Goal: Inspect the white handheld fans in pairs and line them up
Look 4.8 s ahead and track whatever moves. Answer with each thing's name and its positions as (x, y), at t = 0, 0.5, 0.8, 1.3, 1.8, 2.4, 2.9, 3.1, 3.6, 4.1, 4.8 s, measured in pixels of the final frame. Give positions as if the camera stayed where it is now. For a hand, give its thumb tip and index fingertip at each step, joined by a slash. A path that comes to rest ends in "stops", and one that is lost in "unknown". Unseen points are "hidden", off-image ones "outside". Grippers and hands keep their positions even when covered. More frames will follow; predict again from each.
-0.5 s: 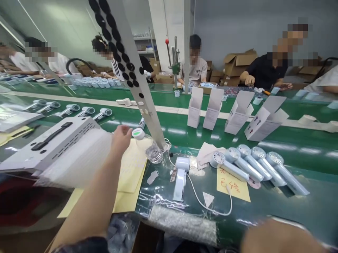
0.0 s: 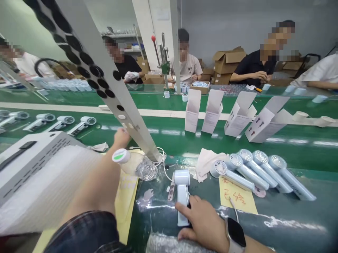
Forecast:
white handheld fan: (182, 194) (207, 200) (237, 204) (204, 199) (206, 208) (198, 207) (203, 216) (207, 220) (189, 210) (182, 223) (197, 223)
white handheld fan: (103, 166) (43, 244) (221, 215) (194, 222) (190, 238) (179, 230) (183, 247) outside (174, 244) outside (179, 251)
white charging cable: (234, 209) (234, 209) (234, 209) (229, 245) outside outside outside outside outside outside outside
small off-white wiping rag: (207, 162) (207, 162) (207, 162) (207, 162) (207, 162) (207, 162) (207, 162) (207, 162) (207, 162) (203, 179) (203, 228)
right hand: (176, 248)/(174, 209) (221, 230)/(211, 213) (239, 240)/(227, 215) (230, 217)/(232, 223) outside outside outside outside outside (201, 195)/(198, 198) (194, 241)/(207, 228)

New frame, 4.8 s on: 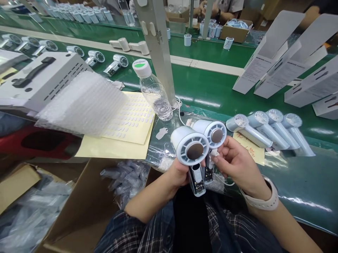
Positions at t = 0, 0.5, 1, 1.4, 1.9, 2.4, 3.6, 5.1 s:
white handheld fan: (212, 146) (209, 144) (254, 145) (257, 155) (247, 155) (247, 157) (252, 158) (261, 166)
white handheld fan: (193, 159) (189, 153) (198, 138) (215, 149) (218, 152) (216, 153) (214, 152) (232, 159)
small off-white wiping rag: (215, 153) (220, 149) (187, 154) stops
left hand: (176, 166)/(200, 167) (170, 148)/(198, 159) (201, 142)/(204, 139) (227, 169)/(222, 148) (226, 174)/(222, 159) (225, 173)/(220, 157) (228, 163)/(216, 153) (234, 167)/(228, 152)
right hand: (206, 158)/(218, 154) (222, 144)/(227, 139) (235, 157)/(238, 146) (248, 167)/(243, 158) (240, 168)/(234, 158) (242, 170)/(233, 160) (255, 165)/(243, 161) (275, 164)/(260, 152)

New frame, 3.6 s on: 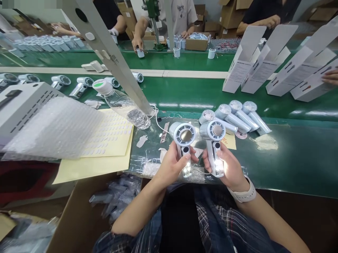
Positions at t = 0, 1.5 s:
white handheld fan: (214, 144) (222, 149)
white handheld fan: (184, 146) (196, 149)
left hand: (193, 153)/(188, 148) (195, 154)/(195, 144)
right hand: (216, 149)/(209, 149) (229, 144)/(221, 138)

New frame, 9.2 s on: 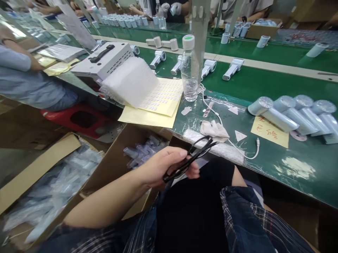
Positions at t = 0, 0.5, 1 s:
black-framed eyeglasses: (189, 159) (200, 149) (214, 144)
left hand: (192, 154)/(192, 172) (197, 147)/(206, 155) (212, 144)/(210, 154)

